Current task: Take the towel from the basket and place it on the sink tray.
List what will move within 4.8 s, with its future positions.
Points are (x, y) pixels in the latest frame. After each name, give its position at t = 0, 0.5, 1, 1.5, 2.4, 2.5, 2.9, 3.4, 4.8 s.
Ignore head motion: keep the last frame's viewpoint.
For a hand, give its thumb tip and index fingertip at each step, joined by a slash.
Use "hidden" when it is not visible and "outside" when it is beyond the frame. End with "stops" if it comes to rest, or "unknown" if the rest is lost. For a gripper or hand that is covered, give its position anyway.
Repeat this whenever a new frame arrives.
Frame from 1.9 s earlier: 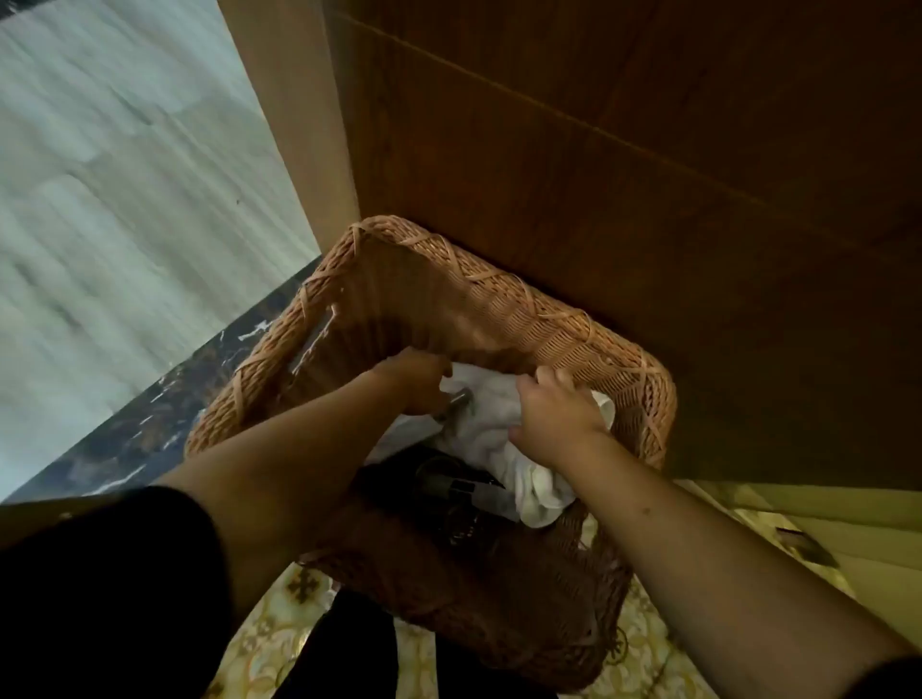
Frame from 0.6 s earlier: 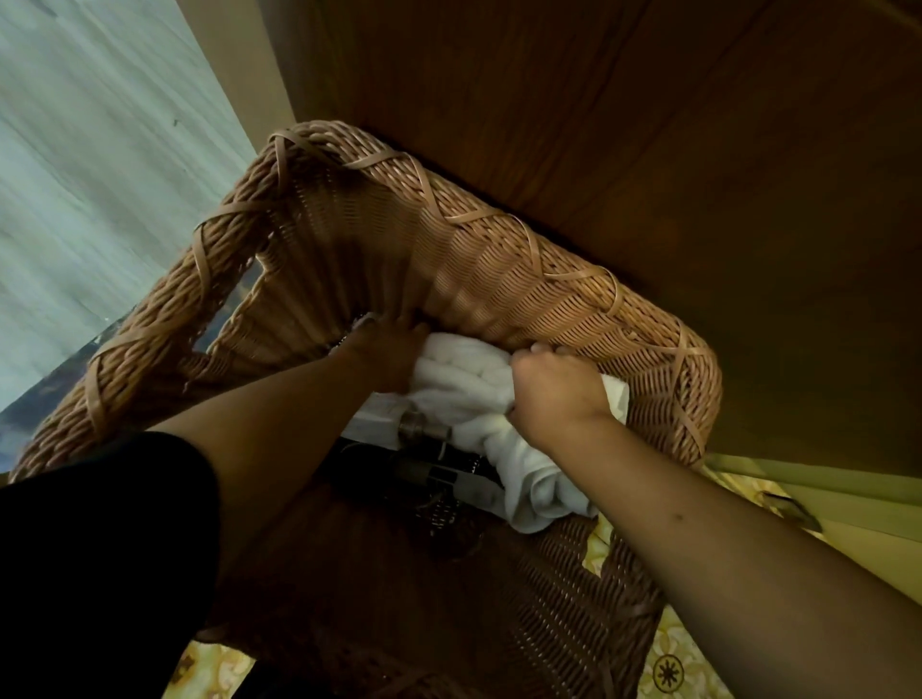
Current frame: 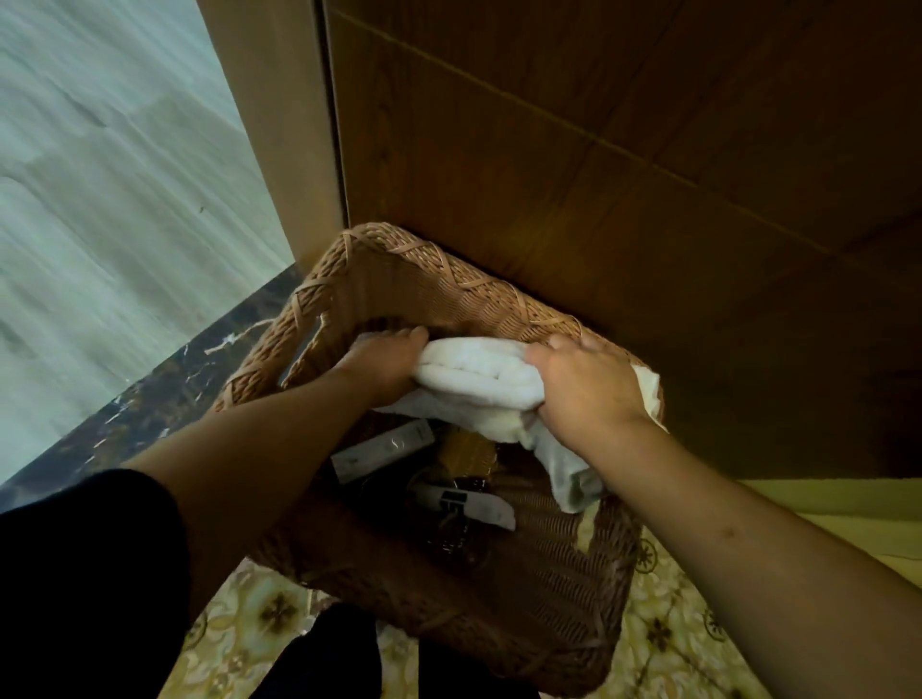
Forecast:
rolled white towel: (493, 386) (568, 363) (766, 666) hidden hidden hidden hidden hidden hidden
left hand: (425, 376)/(419, 347) (445, 348)/(442, 300) (334, 616)/(244, 475) unknown
right hand: (537, 397)/(525, 348) (664, 380)/(639, 293) outside unknown

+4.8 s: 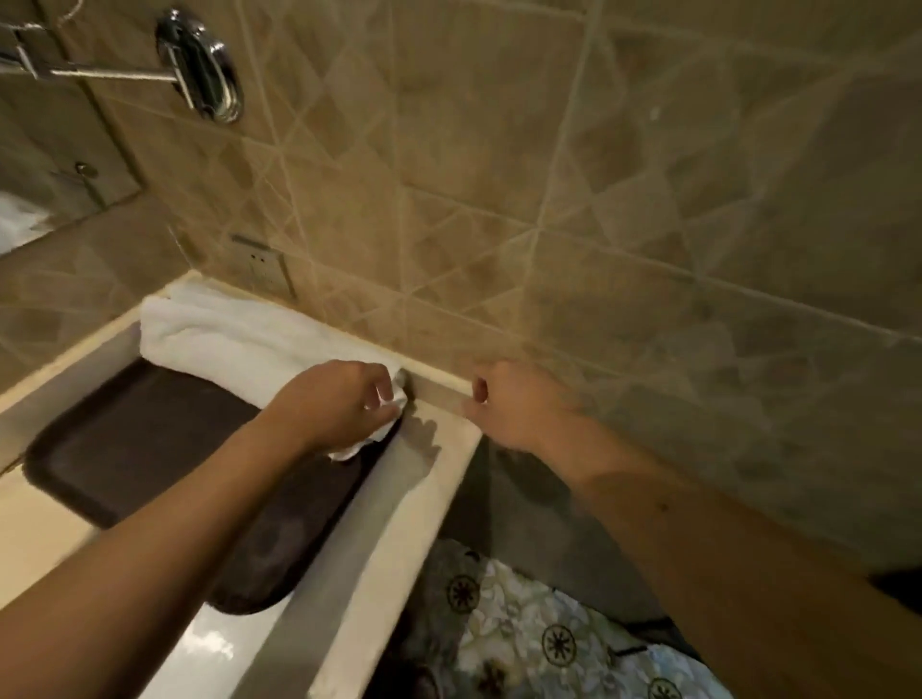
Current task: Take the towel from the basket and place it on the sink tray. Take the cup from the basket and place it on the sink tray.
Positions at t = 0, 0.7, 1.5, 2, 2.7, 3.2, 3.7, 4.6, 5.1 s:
left hand: (404, 406)/(388, 401) outside outside outside outside unknown
right hand: (462, 399)/(479, 403) outside unknown

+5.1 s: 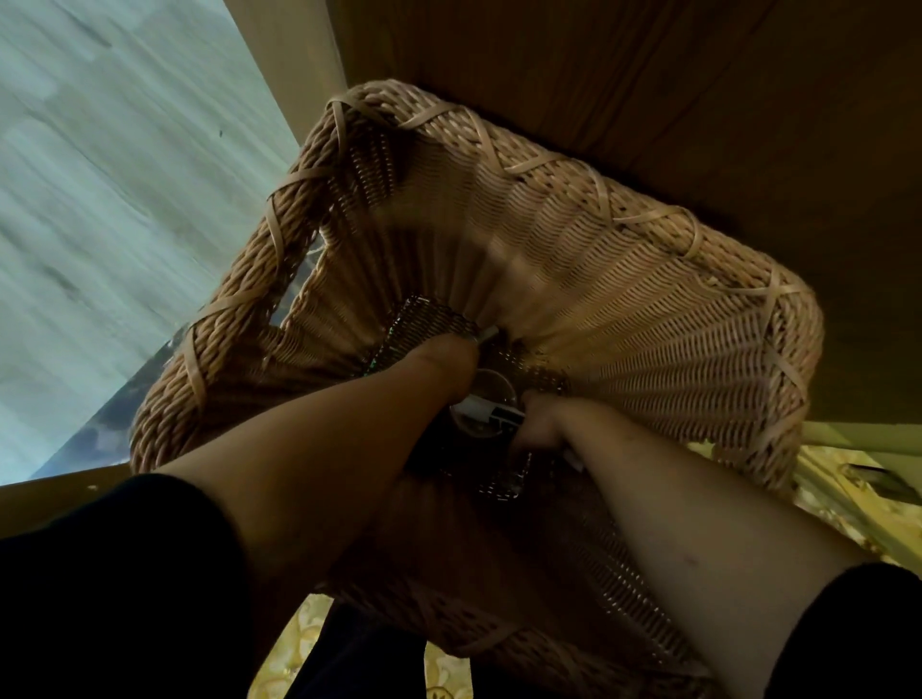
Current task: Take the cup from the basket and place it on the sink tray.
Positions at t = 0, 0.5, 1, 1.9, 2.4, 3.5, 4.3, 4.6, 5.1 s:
clear plastic cup: (483, 404) (496, 371) (322, 563) hidden hidden hidden hidden hidden hidden
clear plastic cup: hidden (615, 418) outside hidden hidden hidden hidden hidden hidden
white toothbrush packet: (497, 414) (529, 376) hidden hidden hidden hidden hidden hidden hidden
left hand: (464, 382)/(465, 361) (464, 322)/(457, 340) (229, 516)/(230, 538) unknown
right hand: (508, 459)/(514, 414) (577, 383)/(555, 309) (628, 649)/(484, 377) unknown

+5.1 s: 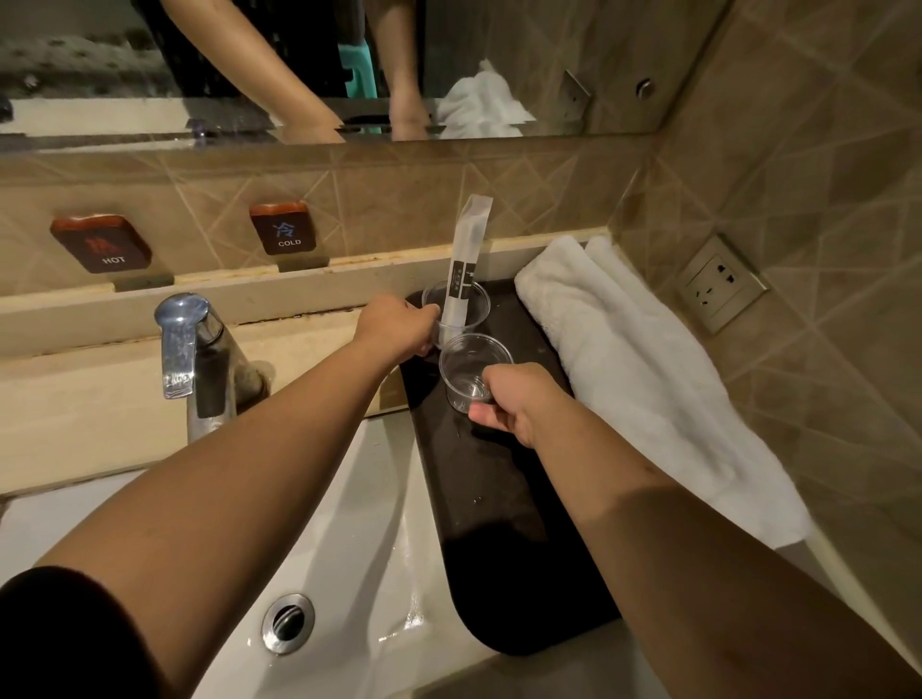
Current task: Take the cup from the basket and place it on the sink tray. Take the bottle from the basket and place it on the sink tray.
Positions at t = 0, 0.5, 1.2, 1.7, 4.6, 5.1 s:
left hand: (433, 305)/(433, 334) (432, 407)/(411, 419) outside unknown
right hand: (478, 383)/(482, 379) (524, 405)/(531, 441) outside unknown

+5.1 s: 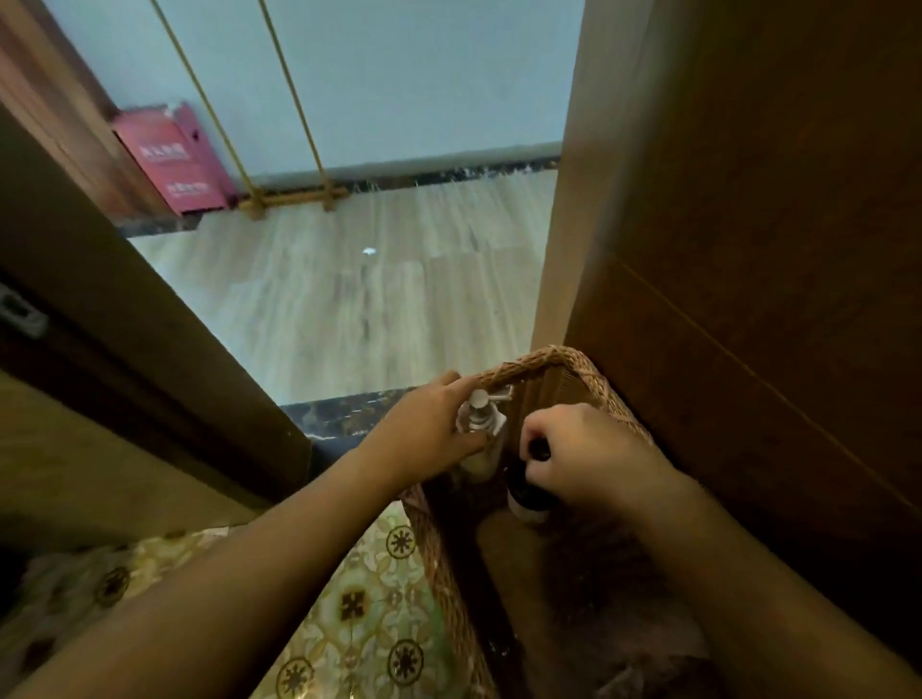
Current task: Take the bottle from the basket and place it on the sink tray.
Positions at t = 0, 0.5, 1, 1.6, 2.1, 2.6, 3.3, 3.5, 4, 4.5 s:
white pump bottle: (480, 437) outside hidden outside outside outside outside outside outside outside
dark pump bottle: (532, 487) outside hidden hidden outside outside outside outside outside outside
left hand: (494, 431)/(490, 397) outside unknown
right hand: (523, 462)/(520, 457) outside outside outside outside outside outside outside outside outside

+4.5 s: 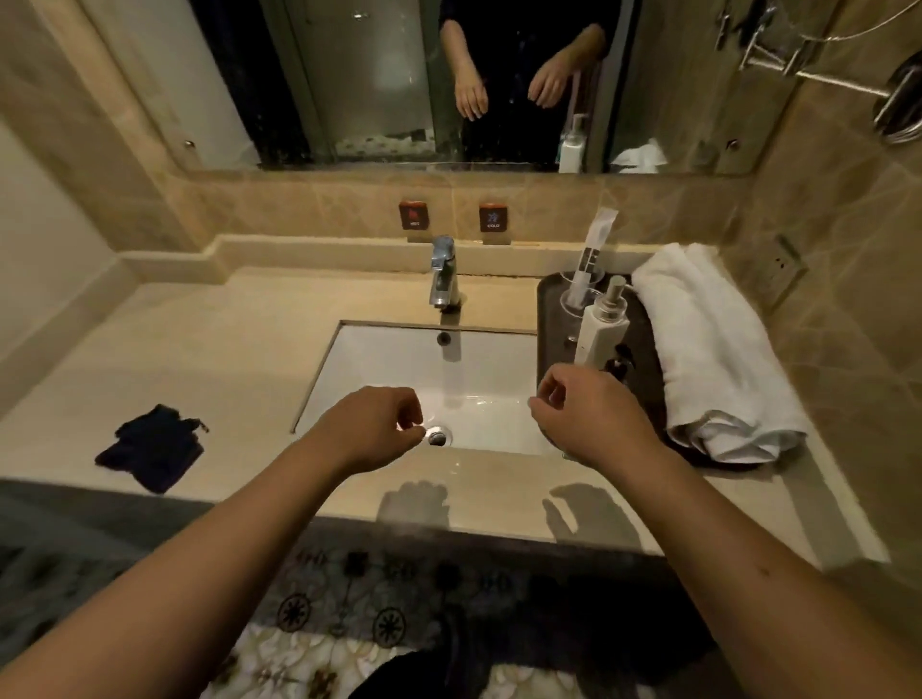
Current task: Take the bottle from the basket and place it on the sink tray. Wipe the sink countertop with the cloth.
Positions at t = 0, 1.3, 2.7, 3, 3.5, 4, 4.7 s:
dark cleaning cloth: (153, 447) (153, 447) (233, 411) (232, 374) (161, 372) (237, 391) (169, 342)
left hand: (425, 428)/(418, 424) (39, 480)/(45, 465) (112, 416)/(143, 353) (102, 409)/(136, 352) unknown
right hand: (528, 397)/(539, 397) (102, 485)/(117, 475) (218, 406)/(256, 389) (224, 364)/(258, 350) (138, 379)/(162, 357) (221, 393)/(255, 375) (150, 347)/(172, 329)

